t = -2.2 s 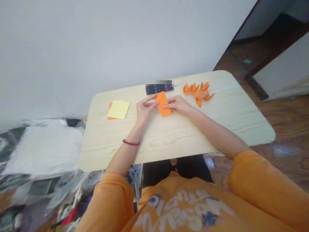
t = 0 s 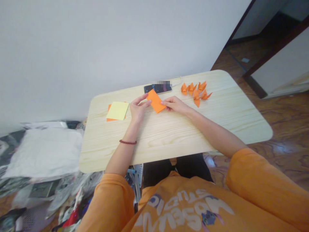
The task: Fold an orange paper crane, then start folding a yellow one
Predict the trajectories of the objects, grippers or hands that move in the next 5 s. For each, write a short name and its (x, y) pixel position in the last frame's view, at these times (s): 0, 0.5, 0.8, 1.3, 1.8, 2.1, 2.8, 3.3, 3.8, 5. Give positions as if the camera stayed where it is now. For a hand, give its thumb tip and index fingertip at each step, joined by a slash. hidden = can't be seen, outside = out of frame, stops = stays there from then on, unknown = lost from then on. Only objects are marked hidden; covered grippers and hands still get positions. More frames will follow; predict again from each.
orange paper sheet: (156, 101) (162, 105) (162, 106) (165, 108) (165, 109) (163, 106) (157, 101) (156, 100) (160, 110) (158, 109)
left hand: (151, 101)/(147, 94) (158, 104)/(154, 98) (158, 104)/(155, 98) (161, 106)/(157, 99) (161, 106)/(158, 99) (159, 104)/(155, 98) (153, 101)/(147, 95) (152, 101)/(143, 93) (159, 104)/(153, 96) (156, 105)/(156, 105)
right hand: (158, 103)/(166, 109) (158, 99)/(164, 106) (159, 101)/(163, 106) (161, 97)/(165, 104) (162, 95)/(168, 102) (161, 97)/(166, 103) (160, 98)/(167, 108) (160, 99)/(164, 101) (161, 105)/(163, 105) (161, 102)/(161, 103)

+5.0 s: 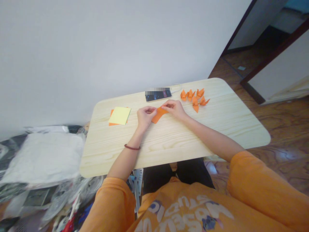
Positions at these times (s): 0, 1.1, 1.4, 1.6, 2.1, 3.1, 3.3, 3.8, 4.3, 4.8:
orange paper sheet: (159, 114) (160, 109) (159, 108) (158, 108) (162, 109) stops
left hand: (157, 110)/(157, 110) (153, 107)/(148, 103) (153, 107)/(149, 103) (155, 107)/(150, 104) (158, 108)/(156, 107) stops
right hand: (161, 107)/(162, 108) (166, 102)/(162, 98) (164, 109)/(161, 108) (162, 107)/(161, 108) (163, 105)/(166, 104) (162, 106)/(164, 106) stops

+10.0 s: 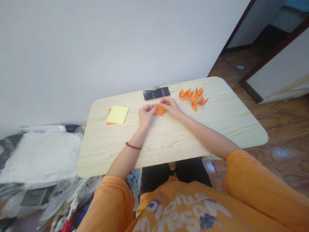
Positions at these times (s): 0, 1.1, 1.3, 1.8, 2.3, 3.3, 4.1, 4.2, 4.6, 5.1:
orange paper sheet: (160, 110) (159, 110) (160, 110) (164, 105) (164, 106) (159, 107) (156, 104) stops
left hand: (157, 106)/(156, 106) (155, 105)/(155, 106) (155, 107)/(155, 107) (155, 106)/(154, 103) (158, 107)/(156, 104) (154, 106)/(153, 103) (154, 103)/(147, 105) (154, 103)/(149, 103) (159, 107)/(155, 103) (161, 108)/(155, 103)

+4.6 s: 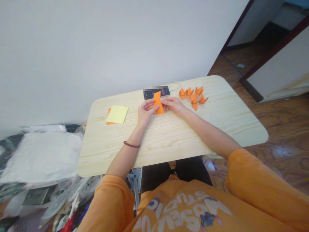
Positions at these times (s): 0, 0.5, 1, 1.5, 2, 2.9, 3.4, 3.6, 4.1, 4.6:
orange paper sheet: (158, 102) (158, 103) (158, 103) (158, 102) (155, 101) (157, 98) (152, 101) (152, 101) (155, 97) (155, 97)
left hand: (159, 107)/(155, 102) (161, 108)/(155, 102) (162, 108)/(156, 103) (159, 106)/(155, 101) (149, 102)/(150, 100) (160, 107)/(154, 99) (157, 104)/(148, 99) (158, 106)/(147, 98) (151, 103)/(140, 98) (144, 98)/(143, 99)
right hand: (161, 102)/(161, 104) (160, 104)/(160, 104) (160, 104)/(161, 105) (161, 102)/(162, 102) (165, 101)/(164, 100) (161, 100)/(162, 100) (159, 104)/(164, 101) (160, 103)/(166, 98) (162, 100)/(169, 96) (163, 99)/(168, 96)

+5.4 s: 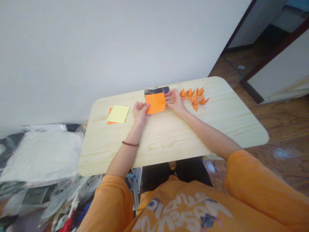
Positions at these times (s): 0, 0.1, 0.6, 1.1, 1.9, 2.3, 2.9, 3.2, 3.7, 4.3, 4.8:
left hand: (150, 105)/(142, 107) (149, 105)/(145, 105) (153, 106)/(151, 100) (155, 108)/(153, 101) (158, 110)/(155, 102) (158, 109)/(155, 103) (161, 107)/(157, 105) (160, 108)/(155, 104) (158, 106)/(154, 101) (156, 105)/(152, 102) (156, 105)/(152, 103)
right hand: (163, 104)/(167, 95) (163, 104)/(167, 95) (162, 107)/(158, 105) (160, 108)/(161, 106) (160, 110)/(161, 108) (160, 107)/(162, 105) (160, 104)/(165, 105) (160, 104)/(164, 104) (161, 105)/(166, 104) stops

